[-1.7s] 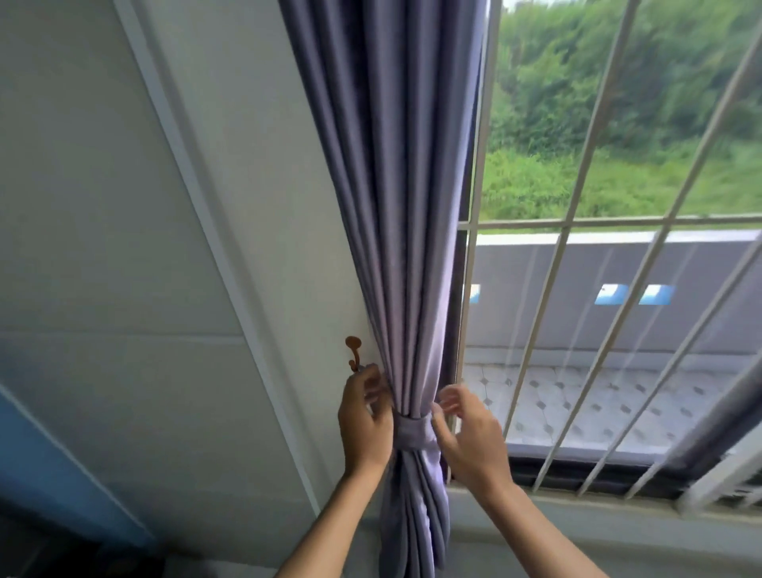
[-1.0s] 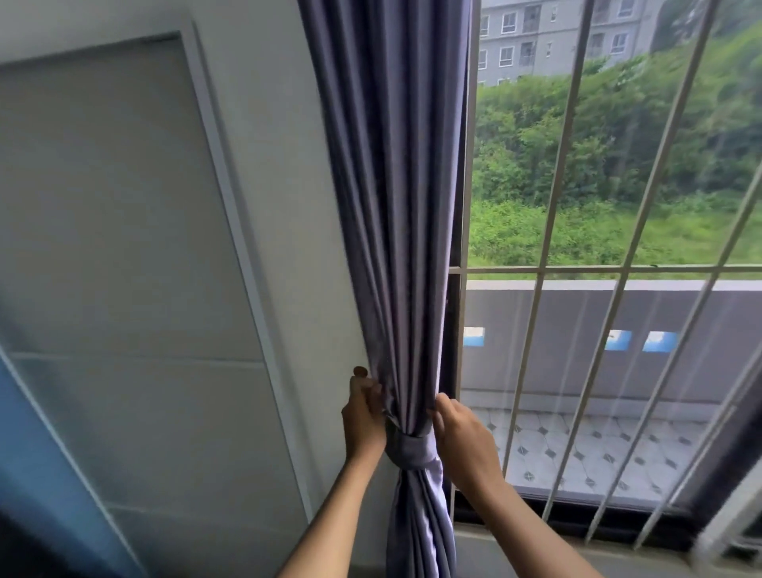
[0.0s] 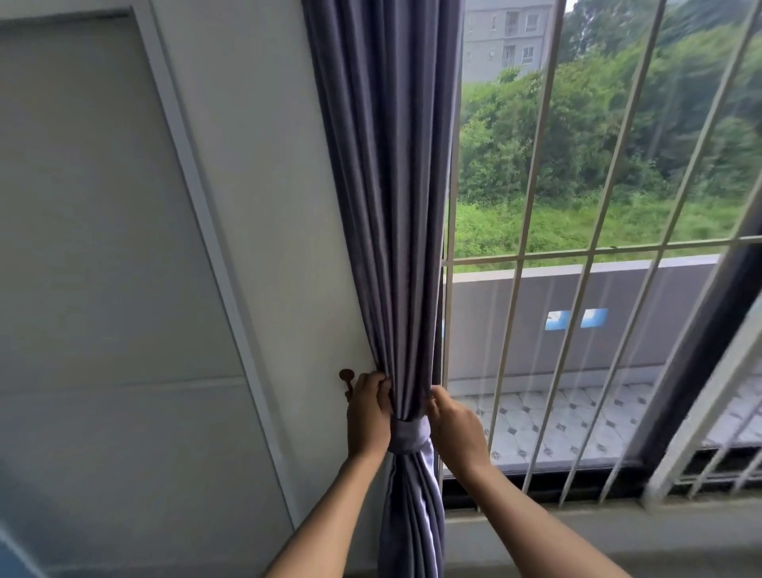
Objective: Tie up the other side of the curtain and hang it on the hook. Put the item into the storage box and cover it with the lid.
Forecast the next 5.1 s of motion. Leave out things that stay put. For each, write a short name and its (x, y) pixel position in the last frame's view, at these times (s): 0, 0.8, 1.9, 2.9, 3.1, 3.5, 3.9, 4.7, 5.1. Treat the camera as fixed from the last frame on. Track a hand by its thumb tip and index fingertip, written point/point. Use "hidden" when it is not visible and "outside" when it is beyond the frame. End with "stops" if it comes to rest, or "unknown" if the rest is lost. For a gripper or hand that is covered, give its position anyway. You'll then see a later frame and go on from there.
purple curtain: (399, 286) (401, 304) (396, 330) (390, 323) (390, 323) hidden hidden hidden hidden
left hand: (382, 383)/(390, 386) (395, 470)/(393, 469) (397, 483)/(391, 494) (481, 523)/(468, 520) (561, 489)/(548, 479) outside outside outside outside
right hand: (429, 401)/(429, 408) (426, 484)/(421, 476) (427, 509)/(428, 504) (510, 536)/(513, 526) (621, 520)/(620, 513) outside outside unknown

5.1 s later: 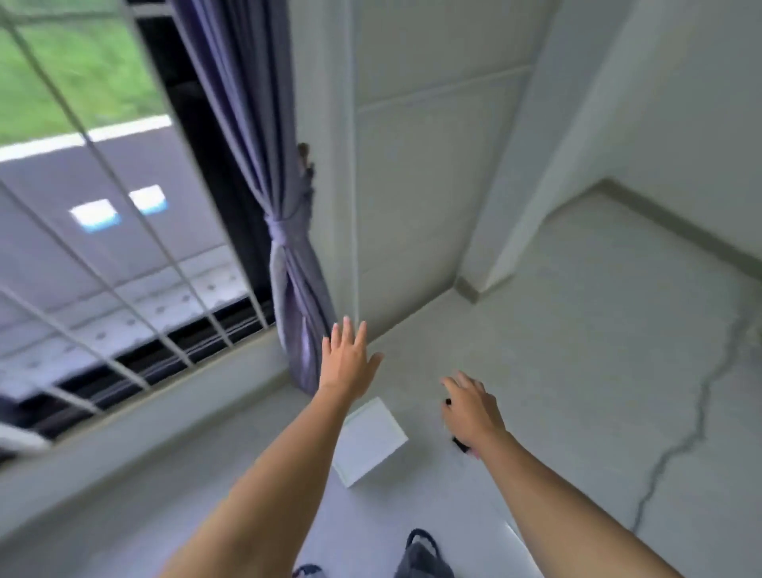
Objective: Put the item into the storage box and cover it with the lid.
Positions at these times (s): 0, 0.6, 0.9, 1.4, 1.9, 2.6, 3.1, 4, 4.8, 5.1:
white box lid: (367, 440) (367, 440) (367, 440) (363, 443) (366, 441) (278, 528) (290, 538) (310, 518) stops
left hand: (381, 351)/(361, 319) (349, 444)/(328, 431) (342, 444)/(323, 431) (335, 453)/(324, 447) (330, 456)/(330, 449) (239, 564)/(229, 562) (264, 566)/(244, 577) (388, 401)/(382, 383) (454, 425)/(441, 416) (447, 426)/(439, 414)
right hand: (444, 399)/(445, 380) (401, 423)/(399, 411) (374, 417)/(376, 399) (384, 414)/(382, 401) (387, 408)/(383, 399) (283, 488)/(284, 485) (293, 507)/(292, 489) (407, 401)/(405, 399) (460, 425)/(475, 417) (457, 422)/(472, 413)

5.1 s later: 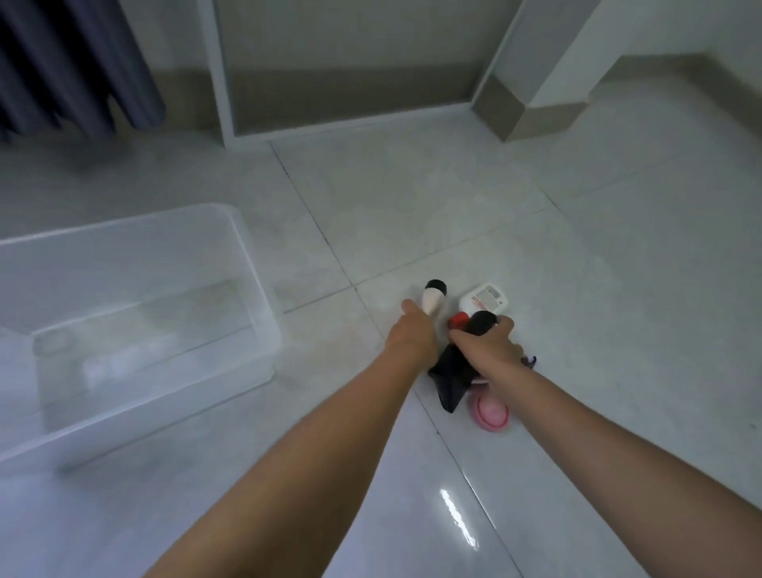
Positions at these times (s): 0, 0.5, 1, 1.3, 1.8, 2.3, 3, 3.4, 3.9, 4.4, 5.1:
beige bottle with black cap: (429, 307) (73, 138) (101, 321) (129, 341) (151, 346) (172, 345) (174, 337) stops
black pouch: (460, 361) (254, 223) (201, 298) (213, 320) (220, 328) (211, 326) (222, 319) stops
white bottle with red cap: (481, 303) (481, 303) (481, 303) (481, 303) (481, 303) (481, 303) (481, 303) (481, 303) (486, 303) (480, 292) outside
small lavender handheld device with black strap: (525, 394) (525, 394) (525, 394) (525, 394) (525, 394) (525, 394) (525, 394) (525, 394) (527, 375) (543, 334) (106, 291)
left hand: (422, 338)/(407, 308) (69, 125)/(106, 165) (126, 325)/(90, 339) (162, 345)/(111, 356) (176, 329)/(120, 344) (151, 360)/(149, 343) (126, 318)/(120, 298) (360, 221)/(366, 212) (484, 327)/(466, 292) (454, 312)/(451, 296) outside
right hand: (451, 332)/(490, 320) (225, 158)/(219, 187) (156, 286)/(187, 254) (173, 315)/(208, 295) (202, 319)/(220, 275) (221, 350)/(195, 283) (189, 272)/(181, 254) (518, 273)/(497, 262) (517, 391)/(529, 375) (511, 351)/(547, 313) (110, 278)/(147, 252)

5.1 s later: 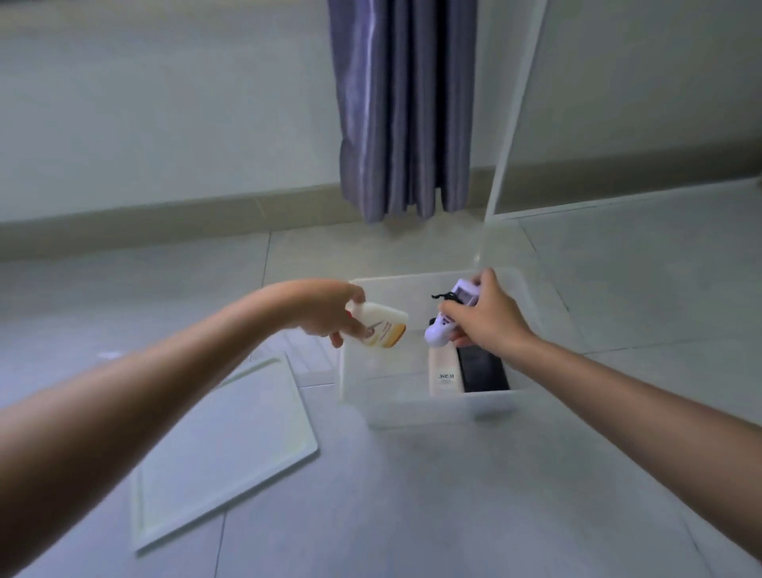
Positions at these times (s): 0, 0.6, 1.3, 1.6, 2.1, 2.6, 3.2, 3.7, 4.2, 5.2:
white bottle with red cap: (377, 324) (380, 356) (385, 369) (383, 368) (388, 366) (383, 362) stops
small lavender handheld device with black strap: (450, 315) (424, 336) (408, 350) (410, 354) stops
round pink container: outside outside outside outside outside outside outside (492, 287) (441, 329) (466, 326)
left hand: (367, 335)/(365, 316) (387, 351)/(375, 327) (373, 328)/(376, 326) (397, 393)/(397, 346) (392, 388)/(395, 339) (489, 333)/(483, 316) (563, 401)/(566, 364) (373, 295)/(373, 264) (335, 325)/(335, 293) (336, 325)/(339, 295)
right hand: (447, 306)/(467, 294) (436, 331)/(437, 328) (418, 367)/(402, 360) (416, 371)/(402, 372) (411, 381)/(409, 370) (672, 358)/(660, 345) (750, 537)/outside (474, 302)/(494, 257) (430, 341)/(453, 318) (474, 324)/(466, 306)

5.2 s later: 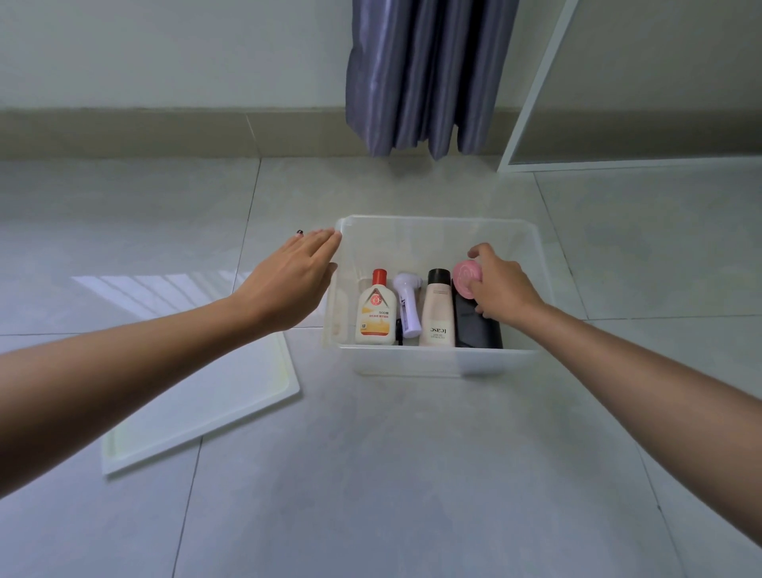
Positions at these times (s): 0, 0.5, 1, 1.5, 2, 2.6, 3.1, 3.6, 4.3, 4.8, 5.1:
white box lid: (202, 393) (202, 393) (202, 393) (202, 393) (190, 376) (138, 373) (152, 342) (316, 217) (455, 274) (440, 276) (443, 279)
left hand: (330, 263)/(336, 230) (331, 263)/(337, 230) (297, 272)/(293, 234) (181, 280)/(157, 268) (129, 365)/(103, 377) (104, 381)/(35, 402) (59, 345)/(32, 374) (226, 219)/(214, 227) (354, 276)/(346, 275) (347, 289)/(342, 259) (350, 289)/(344, 248)
right hand: (478, 278)/(471, 258) (463, 289)/(472, 263) (472, 270)/(479, 242) (236, 268)/(229, 234) (227, 376)/(275, 332) (230, 361)/(261, 321) (215, 334)/(249, 314) (414, 221)/(443, 197) (557, 298)/(567, 270) (539, 303)/(548, 267) (562, 308)/(554, 270)

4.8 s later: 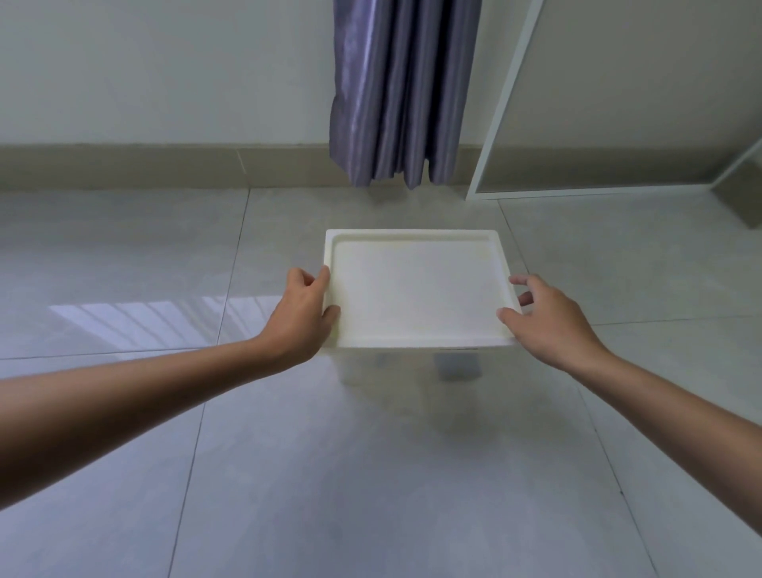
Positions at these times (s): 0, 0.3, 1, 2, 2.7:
white box lid: (417, 287) (419, 289) (418, 291) (441, 194) (439, 175)
clear plastic storage box: (414, 361) (414, 361) (416, 361) (436, 255) (435, 233)
left hand: (335, 301)/(330, 275) (337, 302)/(331, 265) (363, 319)/(343, 269) (409, 241)/(397, 200) (399, 219)/(390, 183)
right hand: (502, 308)/(508, 278) (522, 313)/(514, 281) (467, 324)/(490, 278) (486, 243)/(493, 210) (477, 235)/(486, 194)

